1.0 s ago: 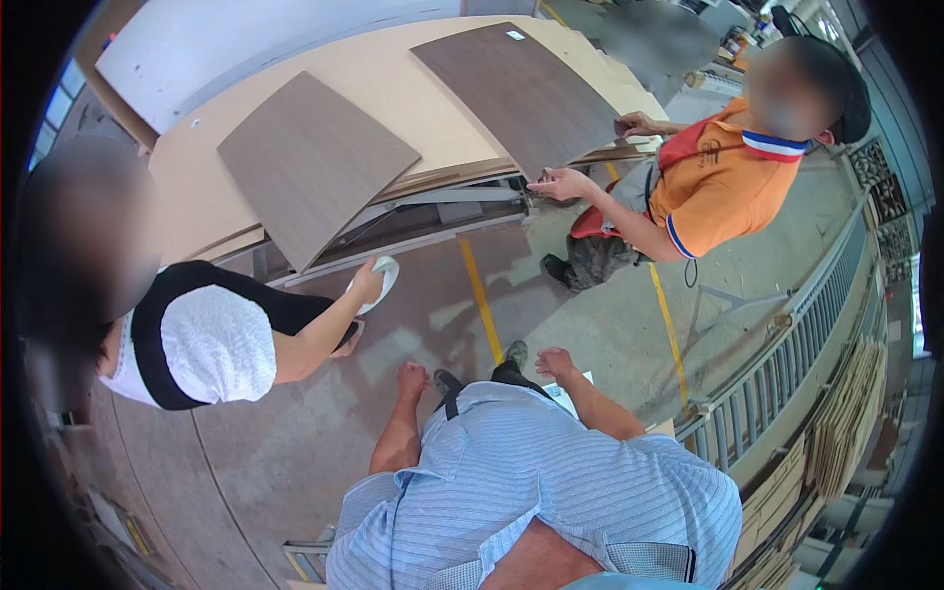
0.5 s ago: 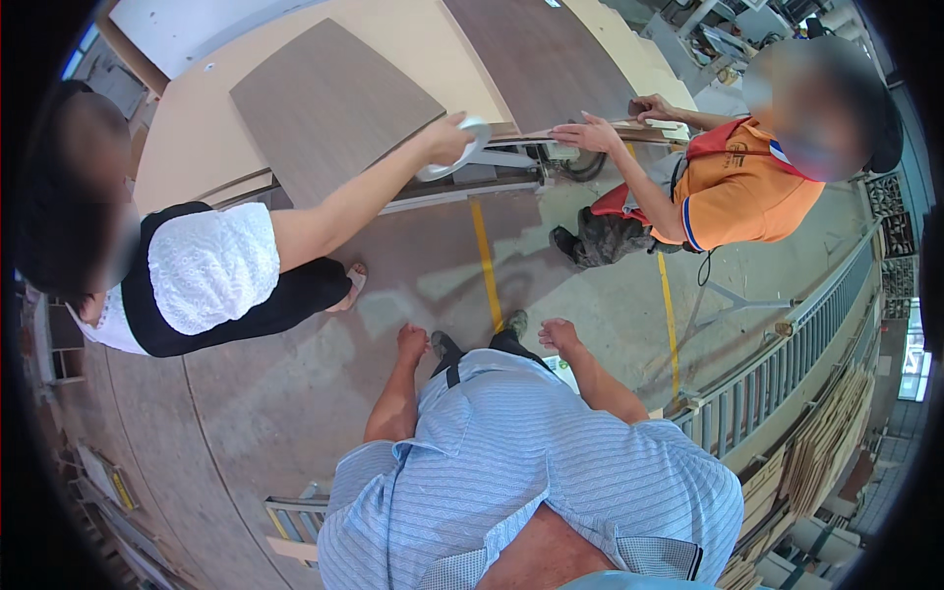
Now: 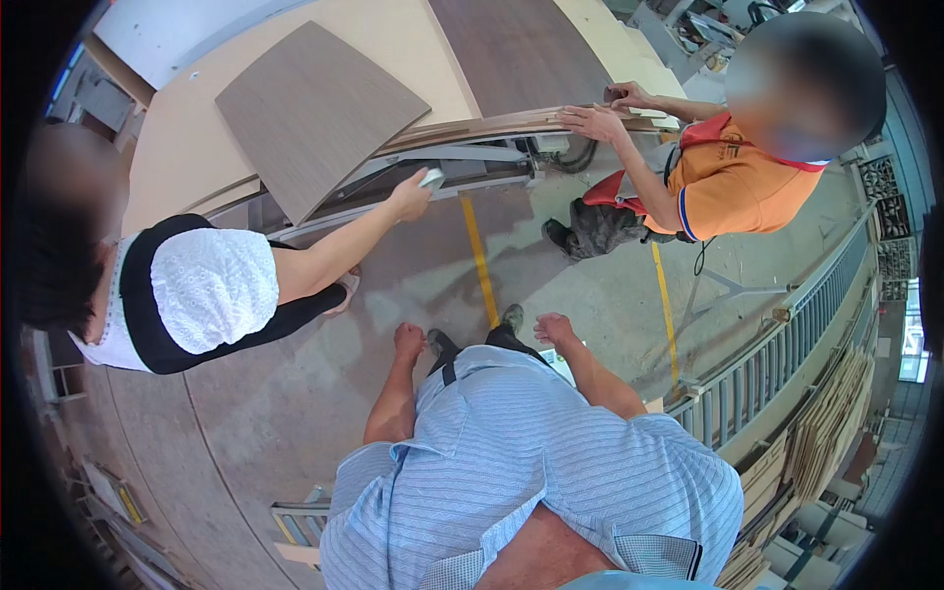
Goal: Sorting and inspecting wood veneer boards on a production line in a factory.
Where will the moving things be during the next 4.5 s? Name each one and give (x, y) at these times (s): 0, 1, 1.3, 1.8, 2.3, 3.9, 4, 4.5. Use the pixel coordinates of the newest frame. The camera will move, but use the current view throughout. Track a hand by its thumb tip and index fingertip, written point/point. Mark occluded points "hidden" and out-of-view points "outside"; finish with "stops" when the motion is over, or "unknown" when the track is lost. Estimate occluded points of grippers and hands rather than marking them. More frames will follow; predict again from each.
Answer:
left hand: (417, 331)/(418, 330) (421, 331)/(421, 330) (421, 325)/(421, 330) (389, 286)/(398, 293) (312, 223)/(328, 224) (292, 236)/(293, 247) (278, 223)/(264, 235) (255, 131)/(236, 136)
right hand: (537, 318)/(534, 318) (535, 319)/(532, 319) (537, 312)/(533, 312) (543, 286)/(541, 288) (523, 237)/(519, 240) (415, 108)/(413, 103) (418, 108)/(418, 105) (433, 103)/(434, 104)

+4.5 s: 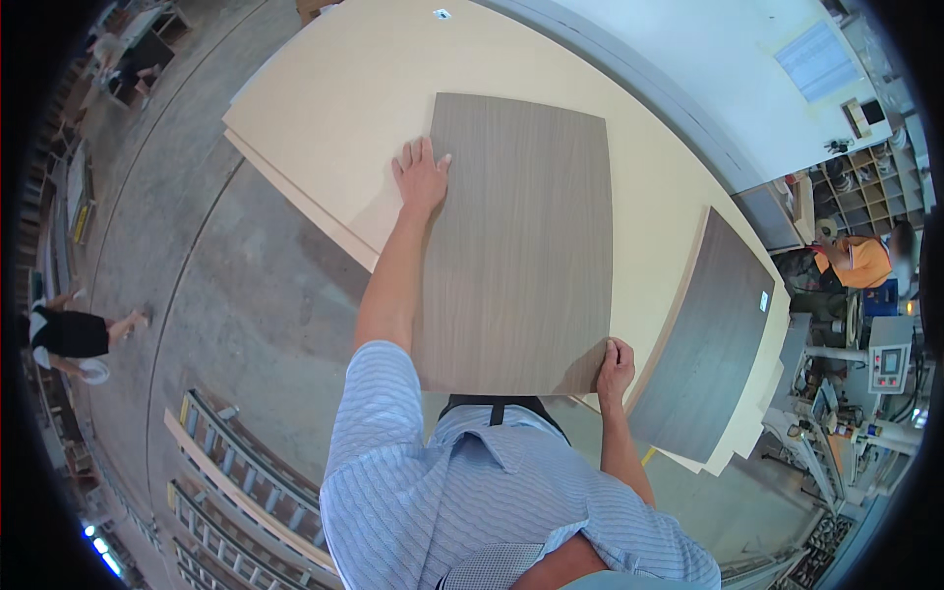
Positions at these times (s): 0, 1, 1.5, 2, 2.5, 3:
light gray-brown veneer board: (519, 239) (522, 238) (510, 232) (515, 251) (514, 260) (505, 253)
left hand: (446, 159)/(423, 138) (578, 137)/(563, 110) (623, 210)/(619, 175) (596, 317)/(605, 282) (571, 398)/(587, 367) (539, 412)/(547, 383)
right hand: (613, 343)/(612, 340) (614, 352)/(613, 349) (606, 353)/(605, 351) (603, 341)/(603, 336) (594, 358)/(596, 346) (593, 361)/(594, 351)

